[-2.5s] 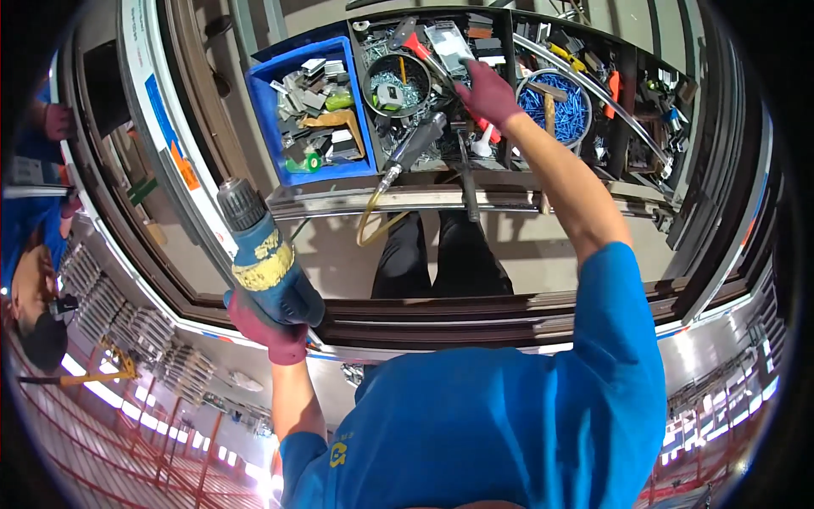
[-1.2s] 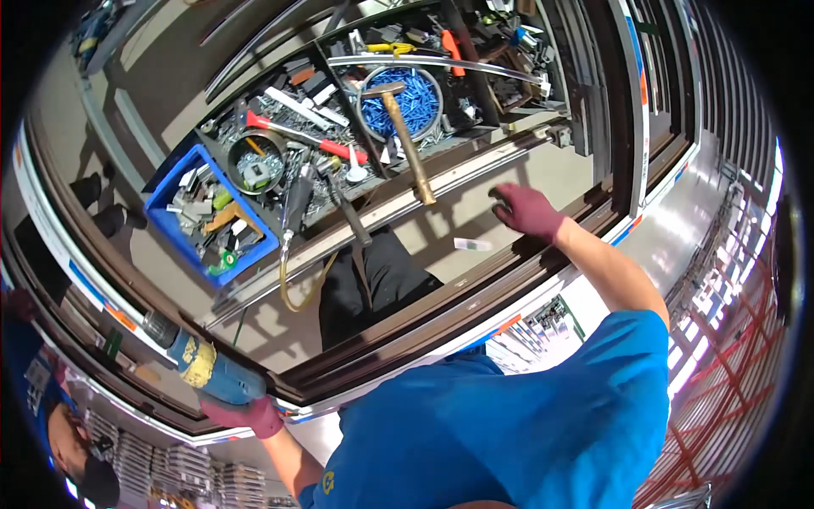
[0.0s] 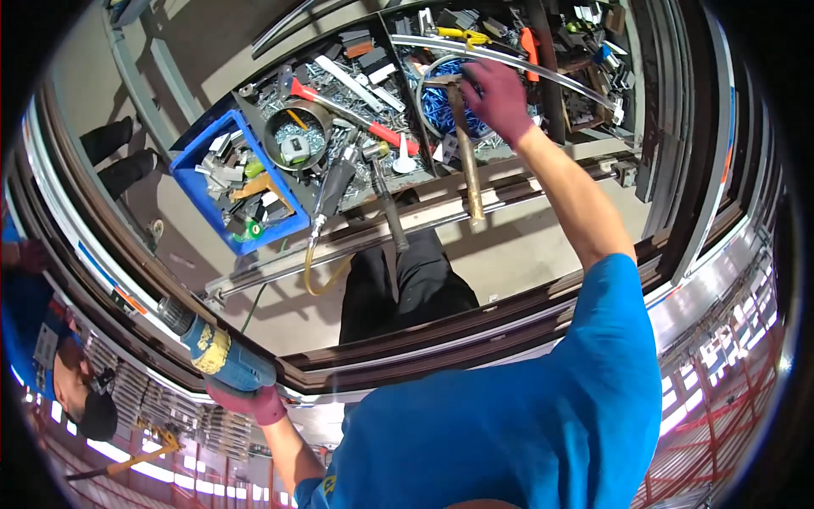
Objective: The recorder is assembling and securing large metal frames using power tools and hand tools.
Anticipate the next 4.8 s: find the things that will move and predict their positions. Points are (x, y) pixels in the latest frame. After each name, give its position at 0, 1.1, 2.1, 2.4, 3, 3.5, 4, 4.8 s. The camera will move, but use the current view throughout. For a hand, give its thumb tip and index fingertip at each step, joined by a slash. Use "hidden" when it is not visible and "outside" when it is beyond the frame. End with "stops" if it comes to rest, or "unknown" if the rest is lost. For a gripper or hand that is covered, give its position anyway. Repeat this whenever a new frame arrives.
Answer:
blue electric drill with yellow tape: (215, 351) (257, 301) (291, 207) (307, 209) (319, 225) (274, 198) (294, 265) (294, 265)
clear plastic drill bit case: hidden (457, 61) (362, 331) (346, 333) (305, 368) (300, 370) (339, 364) (299, 420)
left hand: (259, 363)/(210, 368) (253, 350)/(225, 350) (245, 395)/(249, 377) (266, 397)/(263, 379) (284, 397)/(268, 390) (298, 379)/(276, 360) (249, 377)/(237, 375) (289, 438)/(273, 428)
right hand: (465, 86)/(465, 66) (461, 42)/(455, 28) (363, 331)/(348, 308) (345, 336)/(333, 311) (299, 377)/(290, 347) (299, 378)/(293, 352) (338, 353)/(331, 336) (289, 435)/(282, 424)

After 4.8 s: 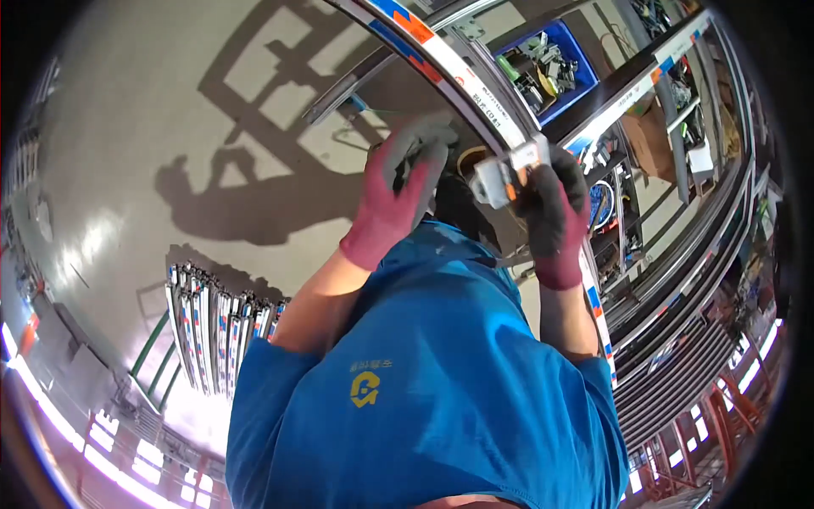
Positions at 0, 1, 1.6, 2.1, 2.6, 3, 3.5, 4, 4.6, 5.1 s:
clear plastic drill bit case: (509, 173) (524, 214) (555, 215) (527, 208) (537, 194) (508, 202) (500, 200) (516, 196) (546, 192) (540, 186)
left hand: (455, 160)/(446, 121) (513, 227)/(516, 198) (535, 241)/(539, 188) (530, 252)/(526, 162) (518, 226)/(508, 160) (507, 216)/(509, 163) (500, 216)/(503, 158) (497, 208)/(503, 166) (508, 225)/(529, 160) (505, 211)/(518, 154)
right hand: (546, 171)/(542, 153) (555, 228)/(542, 199) (576, 241)/(558, 201) (554, 208)/(528, 174) (521, 229)/(564, 187) (511, 221)/(532, 199) (504, 236)/(521, 193) (544, 211)/(537, 183) (553, 226)/(565, 206) (552, 208)/(564, 192)

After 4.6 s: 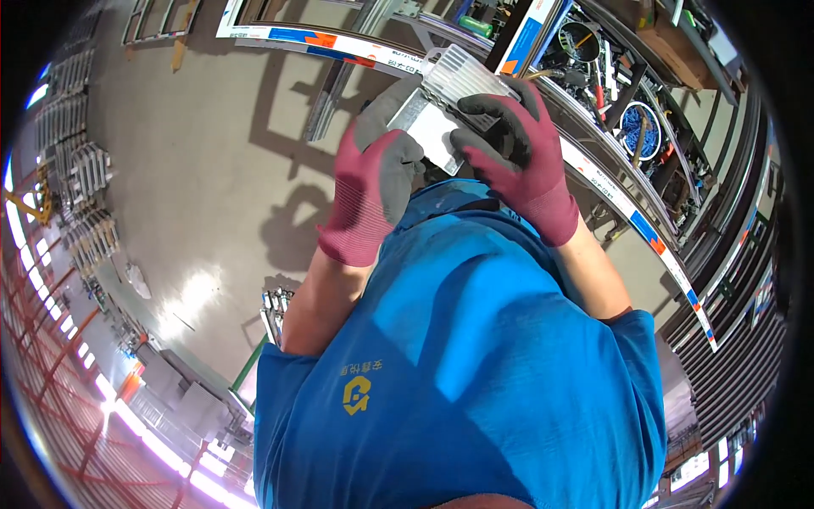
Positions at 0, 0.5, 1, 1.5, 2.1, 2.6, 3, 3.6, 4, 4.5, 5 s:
clear plastic drill bit case: (443, 107) (446, 105) (437, 110) (423, 61) (401, 91) (428, 112) (435, 117) (421, 146) (491, 118) (618, 105) hidden
left hand: (411, 152)/(416, 89) (413, 142)/(417, 90) (395, 110)/(412, 98) (411, 103)/(406, 64) (366, 99)/(372, 81) (393, 112)/(402, 100) (415, 124)/(425, 97) (387, 141)/(426, 97) (460, 122)/(466, 106) (563, 152)/(563, 127) (472, 275)/(466, 245)
right hand: (477, 136)/(475, 110) (478, 121)/(473, 98) (466, 104)/(470, 53) (426, 76)/(408, 65) (443, 95)/(430, 84) (459, 118)/(457, 109) (463, 114)/(462, 118) (461, 185)/(459, 118) (514, 160)/(513, 124) (637, 121)/(624, 126) (649, 112)/(641, 97)

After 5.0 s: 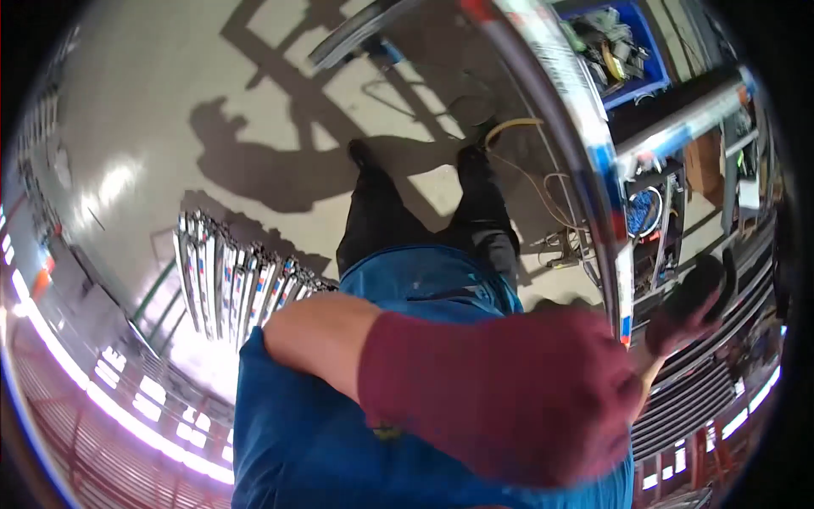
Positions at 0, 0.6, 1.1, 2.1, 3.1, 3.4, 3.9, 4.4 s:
blue electric drill with yellow tape: (382, 51) (382, 51) (364, 61) (278, 267) (327, 350) (323, 336) (361, 337) (356, 381)
left hand: (551, 433)/(558, 402) (343, 195)/(340, 189) (370, 192)/(367, 186) (249, 267)/(278, 242) (289, 397)/(306, 306) (284, 386)/(297, 290) (327, 368)/(325, 303) (342, 394)/(357, 343)
right hand: (704, 248)/(703, 228) (392, 106)/(402, 92) (379, 75)/(385, 83) (423, 301)/(414, 288) (533, 407)/(465, 359) (531, 418)/(462, 368) (537, 377)/(469, 387) (531, 391)/(466, 401)

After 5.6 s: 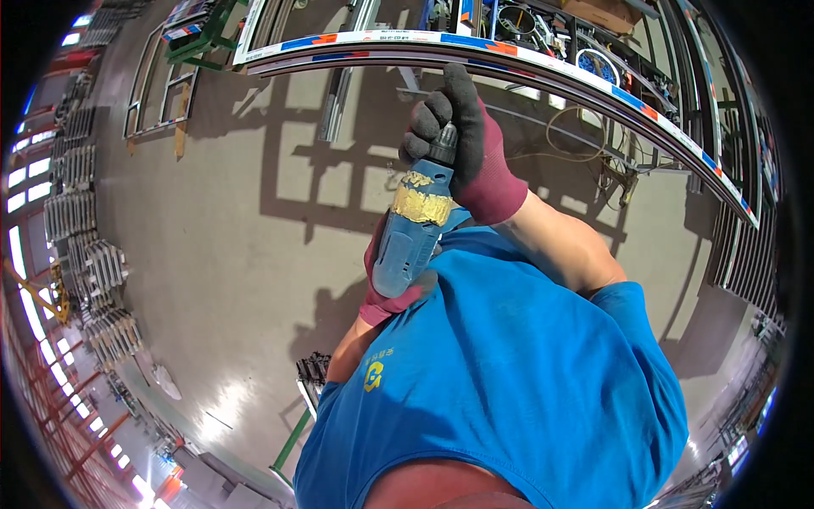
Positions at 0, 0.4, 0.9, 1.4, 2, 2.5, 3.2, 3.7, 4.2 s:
blue electric drill with yellow tape: (416, 219) (413, 214) (410, 211) (419, 243) (427, 222) (457, 171) (541, 24) outside outside
thin metal drill bit: (453, 118) (448, 87) (443, 87) (457, 108) (481, 106) (553, 111) (632, 15) outside outside
left hand: (431, 285)/(402, 214) (438, 268)/(405, 213) (432, 263)/(413, 224) (437, 275)/(422, 240) (442, 266)/(413, 222) (409, 220)/(426, 174) (501, 51)/(497, 37) outside outside
right hand: (457, 71)/(450, 116) (400, 122)/(405, 123) (406, 123)/(406, 123) (419, 139)/(420, 145) (448, 126)/(440, 139) (449, 208)/(469, 140) (556, 43)/(557, 34) outside outside

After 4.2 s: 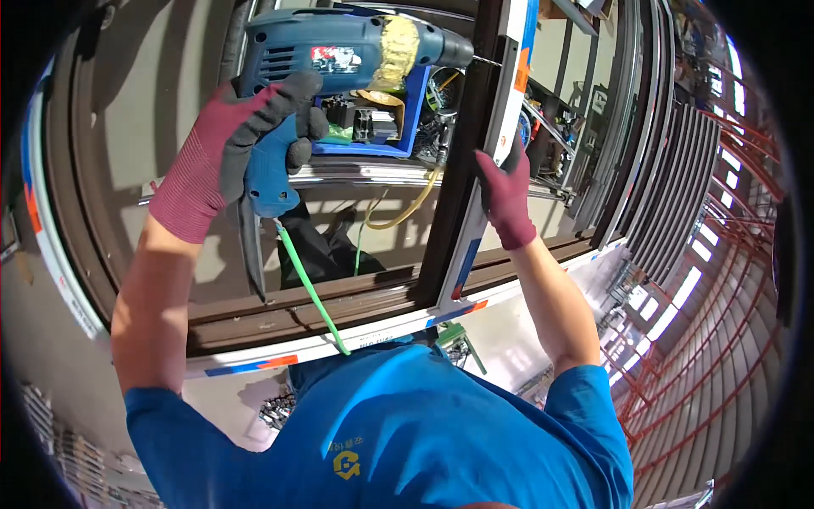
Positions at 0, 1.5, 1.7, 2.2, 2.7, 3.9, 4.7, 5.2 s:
blue electric drill with yellow tape: (356, 53) (403, 21) (406, 21) (405, 25) (405, 25) (368, 40) (370, 41) (306, 41)
thin metal drill bit: (487, 61) (504, 35) (504, 34) (503, 36) (503, 37) hidden hidden (454, 29)
left hand: (286, 83)/(296, 89) (360, 31)/(366, 48) (368, 32)/(372, 48) (355, 36)/(372, 42) (363, 42)/(374, 47) (305, 60)/(309, 68) (316, 66)/(314, 73) (243, 76)/(268, 85)
right hand: (477, 153)/(491, 122) (481, 162)/(493, 131) (477, 164)/(493, 130) (477, 164)/(493, 131) (480, 161)/(491, 130) (481, 186)/(486, 163) (478, 183)/(487, 156) (465, 155)/(498, 121)

